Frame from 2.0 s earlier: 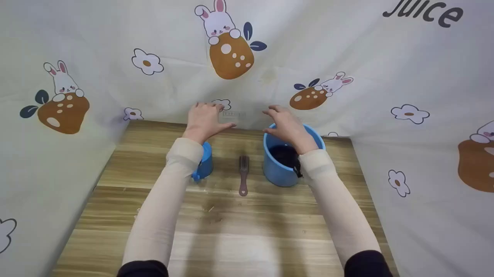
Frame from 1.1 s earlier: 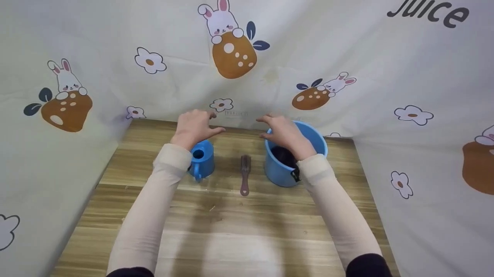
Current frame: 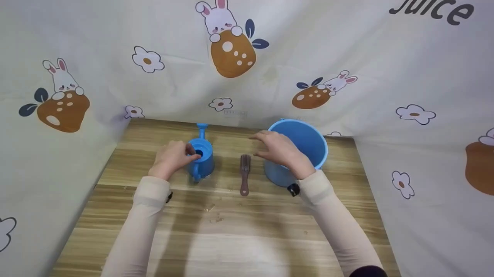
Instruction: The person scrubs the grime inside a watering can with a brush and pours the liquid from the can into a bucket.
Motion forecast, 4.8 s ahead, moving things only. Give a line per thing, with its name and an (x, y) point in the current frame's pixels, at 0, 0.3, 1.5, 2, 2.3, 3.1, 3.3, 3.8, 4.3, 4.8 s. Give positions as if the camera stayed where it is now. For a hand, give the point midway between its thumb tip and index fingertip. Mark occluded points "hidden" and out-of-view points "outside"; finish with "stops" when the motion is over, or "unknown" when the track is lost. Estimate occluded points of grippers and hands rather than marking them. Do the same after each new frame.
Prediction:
left hand: (194, 158) (192, 166) (197, 175) stops
right hand: (249, 148) (246, 154) (239, 172) (239, 179) (238, 183) (243, 190) (241, 191) (241, 192) (244, 196) (247, 195)

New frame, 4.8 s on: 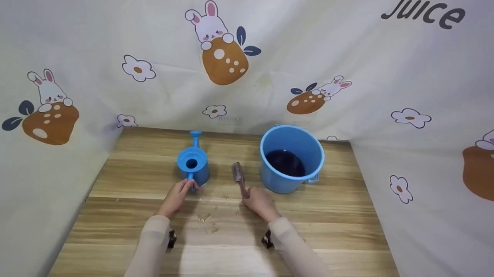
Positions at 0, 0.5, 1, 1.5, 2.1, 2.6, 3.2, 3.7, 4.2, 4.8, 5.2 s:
small blue watering can: (193, 165) (193, 164) (193, 164) (196, 164) (209, 168) stops
brown scrub brush: (241, 180) (243, 180) (243, 174) (237, 166) (232, 170) (226, 164) (219, 160) (216, 162) (215, 161) (214, 163) (216, 168)
left hand: (192, 186) (192, 186) (194, 185) (198, 186) (209, 190) stops
right hand: (243, 203) (250, 190) (255, 183) (250, 177) (248, 171) (232, 163) (220, 151) (217, 155) (215, 153) (214, 156) (213, 172)

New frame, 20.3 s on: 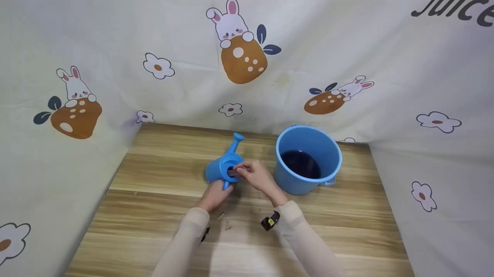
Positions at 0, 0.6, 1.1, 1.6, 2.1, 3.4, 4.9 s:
right hand: (232, 172) (229, 172) (230, 172) (239, 172) (234, 178) (241, 178) (238, 179)

